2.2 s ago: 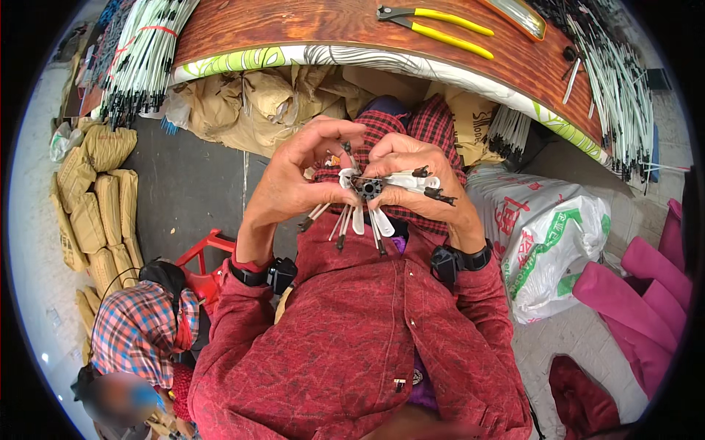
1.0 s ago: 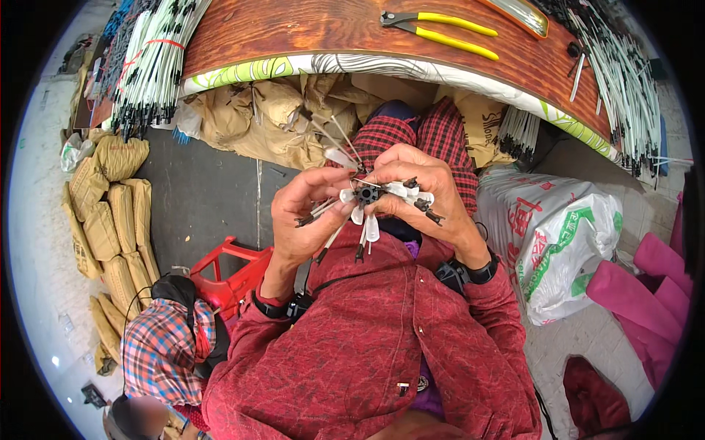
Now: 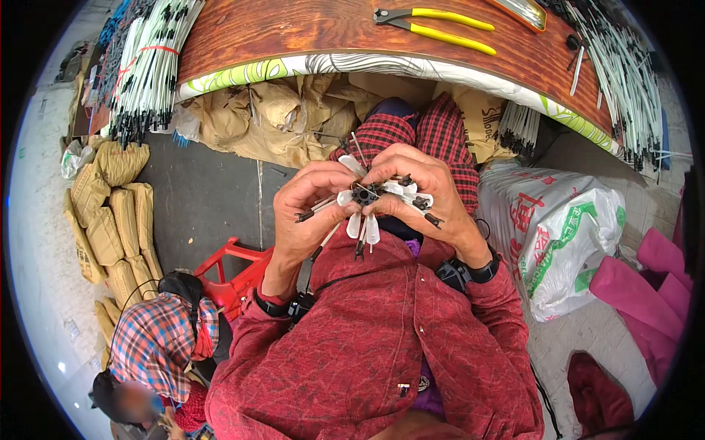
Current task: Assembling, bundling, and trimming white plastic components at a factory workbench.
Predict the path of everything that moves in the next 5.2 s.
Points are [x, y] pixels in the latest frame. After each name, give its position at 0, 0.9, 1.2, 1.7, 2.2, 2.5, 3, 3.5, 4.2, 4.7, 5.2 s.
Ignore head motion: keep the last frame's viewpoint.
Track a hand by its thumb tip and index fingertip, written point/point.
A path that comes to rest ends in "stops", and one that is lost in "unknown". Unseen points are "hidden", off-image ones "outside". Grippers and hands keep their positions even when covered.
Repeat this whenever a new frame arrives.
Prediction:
white umbrella rib assembly with black hub: [365, 195] [365, 191] [363, 189] [358, 188] [355, 185] [356, 182] [356, 179] [354, 176] [351, 186] [355, 206] [354, 205]
left hand: [354, 207]/[351, 180] [363, 211]/[353, 180] [357, 203]/[350, 178] [361, 203]/[345, 177] [360, 196]/[346, 177] [360, 194]/[348, 169] [357, 192]/[346, 166] [353, 184]/[337, 166] [353, 193]/[336, 174] [352, 218]/[351, 189] [352, 223]/[353, 187]
right hand: [371, 209]/[371, 182] [379, 202]/[374, 181] [377, 200]/[375, 176] [372, 199]/[372, 174] [370, 181]/[374, 167] [368, 178]/[375, 164] [377, 187]/[383, 170] [375, 182]/[378, 172] [368, 213]/[366, 181] [395, 183]/[373, 185] [373, 201]/[360, 184]

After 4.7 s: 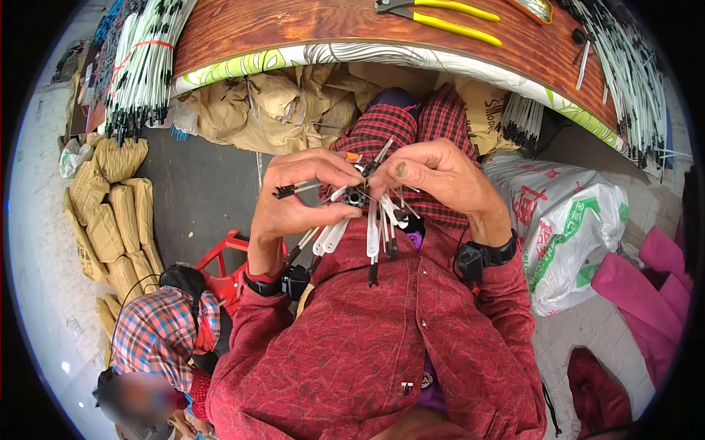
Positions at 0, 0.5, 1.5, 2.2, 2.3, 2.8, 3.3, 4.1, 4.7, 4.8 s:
white umbrella rib assembly with black hub: [356, 200] [355, 199] [355, 172] [350, 169] [348, 170] [353, 162] [348, 161] [352, 168] stops
left hand: [353, 212]/[352, 183] [353, 218]/[354, 181] [324, 159]/[303, 128] [343, 198]/[321, 184] [338, 195]/[317, 184] [360, 172]/[339, 152] [359, 169]/[338, 153] [360, 181]/[358, 149] [363, 177]/[362, 151] [367, 179]/[367, 154]
right hand: [397, 177]/[374, 179] [374, 195]/[361, 177] [365, 186]/[364, 161] [361, 177]/[362, 155] [358, 178]/[361, 157] [370, 166]/[377, 156] [370, 166]/[367, 146] [395, 184]/[369, 150] [396, 187]/[380, 167] [399, 185]/[385, 170]

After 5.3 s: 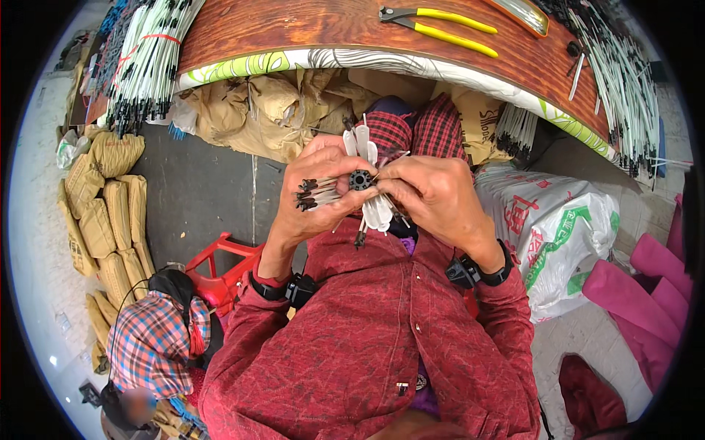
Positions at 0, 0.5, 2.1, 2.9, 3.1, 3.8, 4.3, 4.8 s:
white umbrella rib assembly with black hub: [359, 181] [360, 176] [373, 179] [379, 179] [378, 180] [376, 180] [371, 174] [370, 185]
left hand: [369, 191]/[369, 171] [373, 183]/[372, 164] [386, 185]/[385, 166] [391, 191]/[389, 167] [391, 187]/[390, 165] [387, 189]/[388, 174] [381, 182]/[378, 172] [382, 192]/[379, 180]
right hand: [388, 187]/[388, 177] [386, 178]/[385, 166] [397, 181]/[402, 171] [393, 179]/[406, 173] [398, 173]/[401, 177] [402, 190]/[401, 185] [422, 175]/[425, 174] [453, 54]/[470, 36]

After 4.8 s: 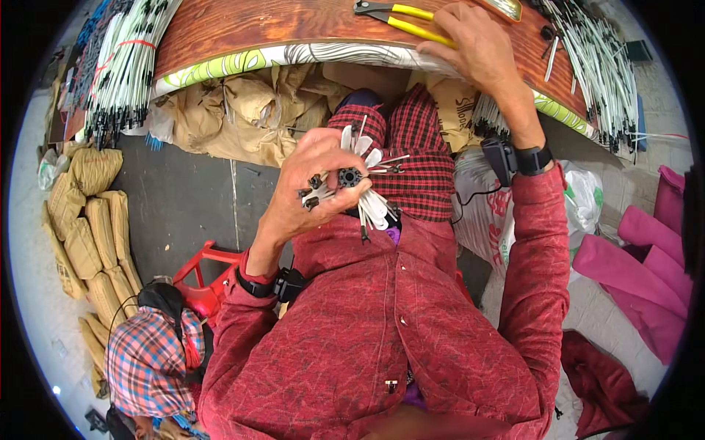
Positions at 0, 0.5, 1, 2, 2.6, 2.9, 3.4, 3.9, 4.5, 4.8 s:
white umbrella rib assembly with black hub: [350, 179] [346, 175] [357, 174] [357, 173] [366, 183] stops
yellow-handled cutting pliers: [408, 19] [445, 147] [435, 170] [438, 170] [430, 180] stops
left hand: [363, 185]/[359, 173] [360, 182]/[357, 169] [370, 181]/[367, 167] [369, 178]/[363, 167] [375, 191]/[376, 176] [377, 193]/[376, 177] [378, 195]/[378, 177] stops
right hand: [424, 44]/[441, 26] [452, 182]/[447, 188] [430, 184]/[425, 177] [424, 199]/[418, 184] [450, 193]/[433, 179] [456, 194]/[440, 177] [464, 185]/[450, 165] [469, 187]/[452, 162] stops

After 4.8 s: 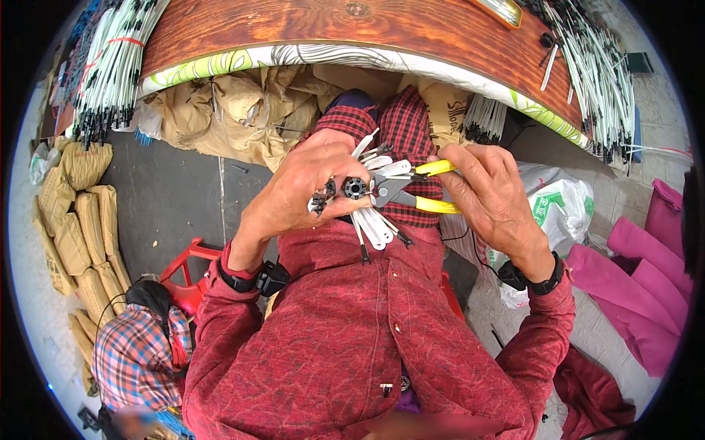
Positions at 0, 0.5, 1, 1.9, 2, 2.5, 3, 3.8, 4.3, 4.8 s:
white umbrella rib assembly with black hub: [355, 189] [347, 196] [327, 188] [323, 172] [327, 164] [332, 176] [343, 167] [355, 187] [355, 179] [351, 172]
yellow-handled cutting pliers: [419, 188] [409, 198] [377, 199] [369, 188] [373, 183] [374, 192] [381, 187] [406, 221] [419, 200] [415, 198]
left hand: [366, 204]/[365, 181] [355, 210]/[359, 183] [338, 203]/[348, 173] [322, 173]/[306, 130] [311, 168]/[278, 127] [335, 200]/[316, 148] [349, 187]/[348, 152] [364, 212]/[379, 184] [365, 202]/[376, 171] [360, 195]/[374, 165]
right hand: [453, 193]/[447, 171] [433, 207]/[429, 189] [377, 215]/[377, 201] [360, 205]/[363, 194] [361, 202]/[365, 191] [363, 206]/[368, 195] [369, 204]/[373, 192] [428, 245]/[436, 245] [434, 236]/[437, 218] [428, 223]/[445, 189]

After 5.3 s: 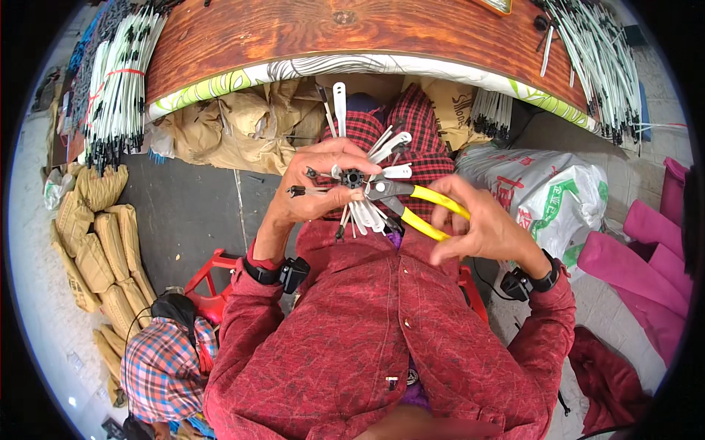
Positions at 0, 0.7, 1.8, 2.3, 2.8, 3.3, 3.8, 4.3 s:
white umbrella rib assembly with black hub: [354, 179] [358, 190] [339, 191] [358, 181] [294, 142] [174, 88] [201, 64] [201, 64]
yellow-handled cutting pliers: [414, 203] [417, 213] [394, 219] [416, 199] [438, 162] [467, 136] [490, 49] [454, 26]
left hand: [365, 201]/[375, 171] [367, 212]/[381, 181] [345, 216]/[361, 182] [365, 202]/[377, 169] [292, 158]/[301, 129] [160, 118]/[155, 109] [189, 108]/[195, 98] [235, 135]/[237, 117]
right hand: [434, 231]/[431, 216] [429, 232]/[411, 223] [397, 229]/[390, 240] [425, 216]/[428, 218] [449, 182]/[443, 177] [472, 152]/[460, 147] [486, 62]/[501, 42] [469, 52]/[484, 29]

